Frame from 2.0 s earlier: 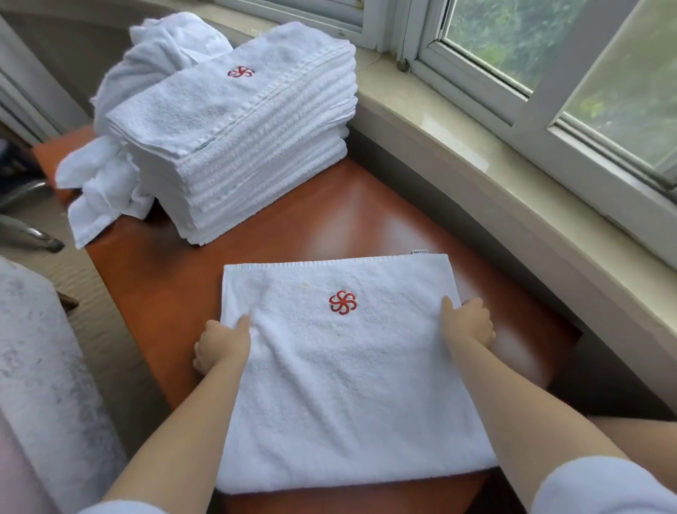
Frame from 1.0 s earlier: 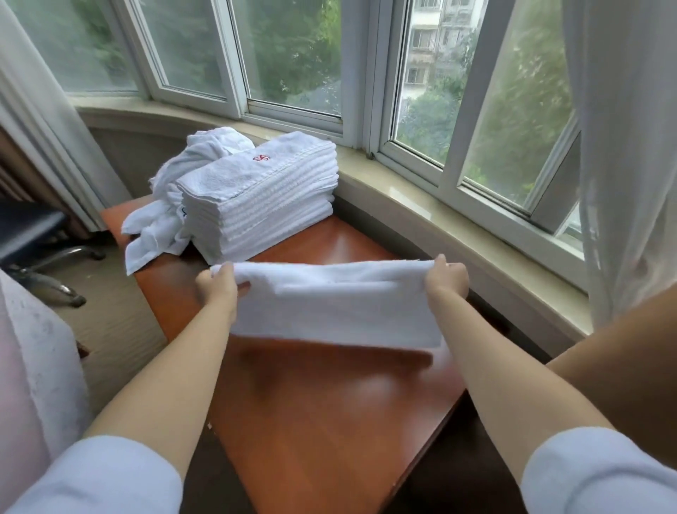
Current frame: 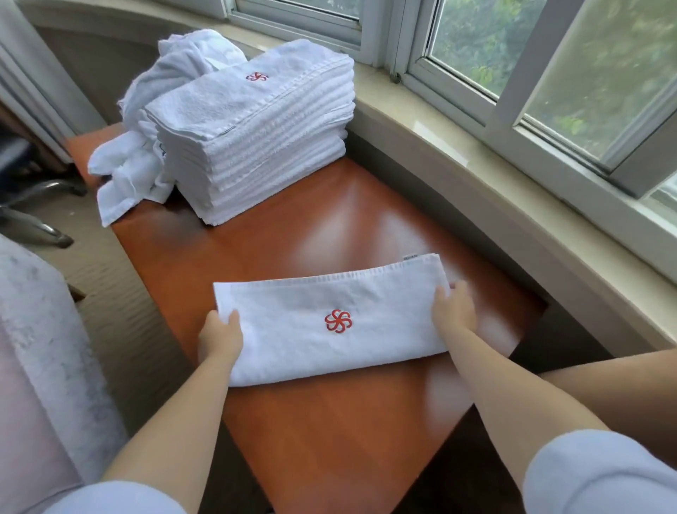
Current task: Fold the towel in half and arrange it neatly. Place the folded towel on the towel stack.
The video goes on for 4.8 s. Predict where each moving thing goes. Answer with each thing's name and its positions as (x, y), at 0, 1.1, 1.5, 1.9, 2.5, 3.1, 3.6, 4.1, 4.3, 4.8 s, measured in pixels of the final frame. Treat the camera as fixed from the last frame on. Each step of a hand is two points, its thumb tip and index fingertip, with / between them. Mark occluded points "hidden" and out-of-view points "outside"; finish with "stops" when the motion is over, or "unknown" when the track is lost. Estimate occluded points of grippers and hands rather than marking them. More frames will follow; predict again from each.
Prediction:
white towel with red flower emblem: (335, 321) (306, 399) (186, 376) (108, 253) (84, 64) (144, 19) outside outside (238, 62) (260, 85)
left hand: (231, 310)/(223, 318) (211, 358)/(213, 326) (114, 313)/(140, 289) (59, 152)/outside outside outside outside outside (274, 18)/(285, 30) (298, 53)/(311, 41)
right hand: (443, 288)/(448, 291) (376, 317)/(381, 314) (257, 306)/(268, 289) (181, 164)/(182, 161) outside outside outside outside (196, 93)/(200, 97) (205, 107)/(221, 125)

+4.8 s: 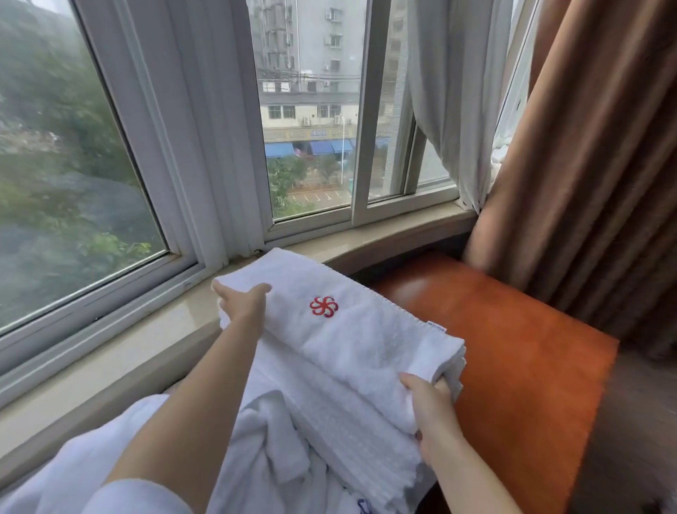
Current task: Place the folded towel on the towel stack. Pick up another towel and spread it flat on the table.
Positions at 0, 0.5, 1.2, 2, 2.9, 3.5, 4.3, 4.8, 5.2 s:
white towel with purple flower emblem: hidden (208, 504) (208, 504) (208, 504) (192, 498) (224, 424) (453, 476) (463, 373) (476, 386)
left hand: (270, 289)/(221, 284) (296, 313)/(291, 293) (323, 345)/(313, 333) (221, 466)/(233, 429) outside outside outside (555, 423)/(545, 409) (531, 402)/(516, 394)
right hand: (393, 369)/(406, 358) (410, 354)/(429, 339) (394, 375)/(407, 349) (371, 459)/(367, 429) outside/(276, 472) outside/(204, 509) (613, 472)/(587, 473) (585, 329)/(559, 325) (572, 337)/(562, 328)

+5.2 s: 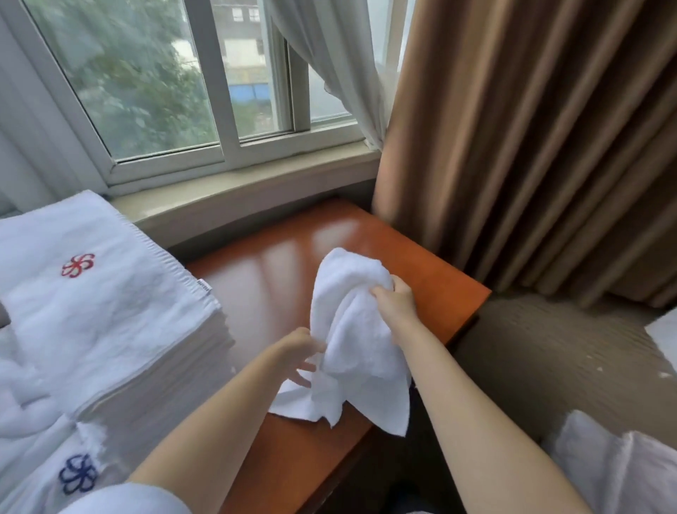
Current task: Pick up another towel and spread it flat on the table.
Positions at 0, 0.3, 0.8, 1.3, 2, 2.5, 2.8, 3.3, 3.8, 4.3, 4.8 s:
white towel with purple flower emblem: (354, 337) (363, 324) (342, 257) (366, 285) (379, 305) (374, 307) (320, 284) (292, 307) (328, 291) (317, 273) (301, 268)
left hand: (329, 356)/(328, 347) (379, 325)/(375, 327) (390, 236)/(348, 227) (395, 254)/(379, 257) (427, 255)/(425, 262) (380, 236)/(375, 241) (287, 202)/(280, 200) (348, 270)/(346, 284) (377, 211)/(378, 214) (414, 256)/(415, 262) (409, 226)/(397, 237)
right hand: (374, 289)/(371, 279) (394, 245)/(386, 241) (411, 181)/(399, 180) (397, 204)/(384, 200) (429, 218)/(417, 215) (378, 211)/(372, 216) (308, 193)/(298, 199) (343, 237)/(338, 232) (366, 202)/(363, 222) (378, 186)/(382, 188) (384, 195)/(379, 212)

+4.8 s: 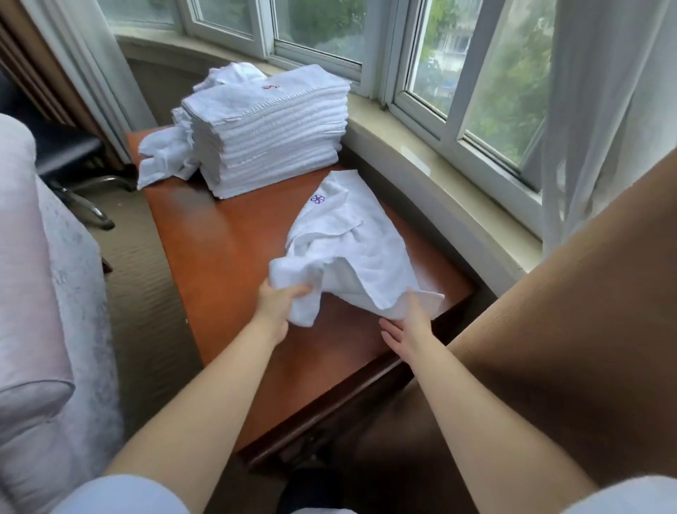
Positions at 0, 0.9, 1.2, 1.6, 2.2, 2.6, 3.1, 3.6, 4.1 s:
white towel with purple flower emblem: (347, 249) (323, 281) (316, 276) (321, 286) (332, 277) (337, 267) (328, 269) (315, 285) (324, 299)
left hand: (313, 289)/(298, 274) (245, 341)/(246, 329) (228, 336)/(228, 330) (279, 299)/(292, 289) (339, 225)/(322, 231) (309, 214)/(316, 230) (309, 214)/(311, 209) (252, 258)/(249, 247) (267, 320)/(262, 330)
right hand: (405, 290)/(397, 303) (331, 333)/(355, 305) (384, 288)/(391, 301) (346, 307)/(353, 323) (349, 257)/(356, 252) (353, 253)/(358, 244) (361, 246)/(359, 248) (364, 236)/(372, 242) (365, 312)/(383, 313)

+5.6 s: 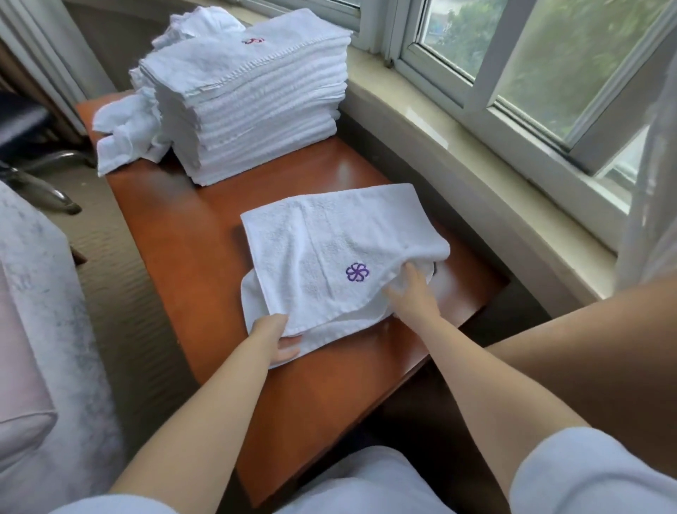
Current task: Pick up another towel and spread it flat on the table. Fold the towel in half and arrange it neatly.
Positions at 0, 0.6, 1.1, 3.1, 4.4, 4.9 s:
white towel with purple flower emblem: (338, 260) (353, 271) (363, 265) (348, 288) (317, 183) (316, 205)
left hand: (292, 320)/(294, 320) (298, 313)/(303, 316) (329, 250)/(323, 254) (245, 319)/(252, 326) (183, 153)/(179, 149) (131, 96)/(121, 94)
right hand: (385, 286)/(400, 265) (450, 322)/(447, 314) (396, 284)/(374, 297) (463, 313)/(458, 312) (473, 135)/(457, 138) (507, 84)/(490, 88)

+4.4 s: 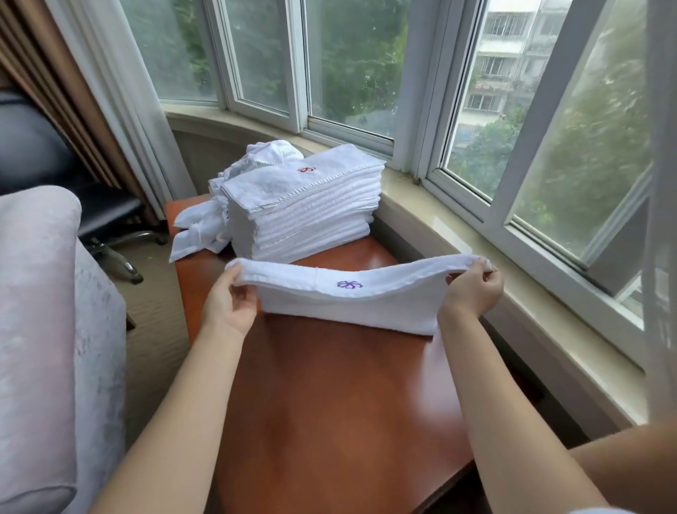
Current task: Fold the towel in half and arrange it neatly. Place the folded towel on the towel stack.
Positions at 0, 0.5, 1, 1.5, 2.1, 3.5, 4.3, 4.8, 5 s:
white towel with purple flower emblem: (347, 294) (345, 316) (348, 333) (351, 357) (348, 366) (347, 369) (225, 402) (140, 326) (124, 285)
left hand: (244, 265)/(242, 263) (216, 228)/(210, 228) (255, 304)/(252, 294) (259, 372)/(252, 368) (258, 396)/(249, 396) (285, 362)/(259, 365) (160, 389)/(174, 343) (101, 302)/(97, 272) (95, 252)/(93, 229)
right hand: (485, 260)/(470, 263) (509, 227)/(493, 230) (465, 297)/(465, 294) (452, 374)/(462, 365) (443, 408)/(461, 388) (409, 349)/(424, 354) (276, 366)/(274, 381) (169, 285)/(186, 297) (138, 249)/(163, 262)

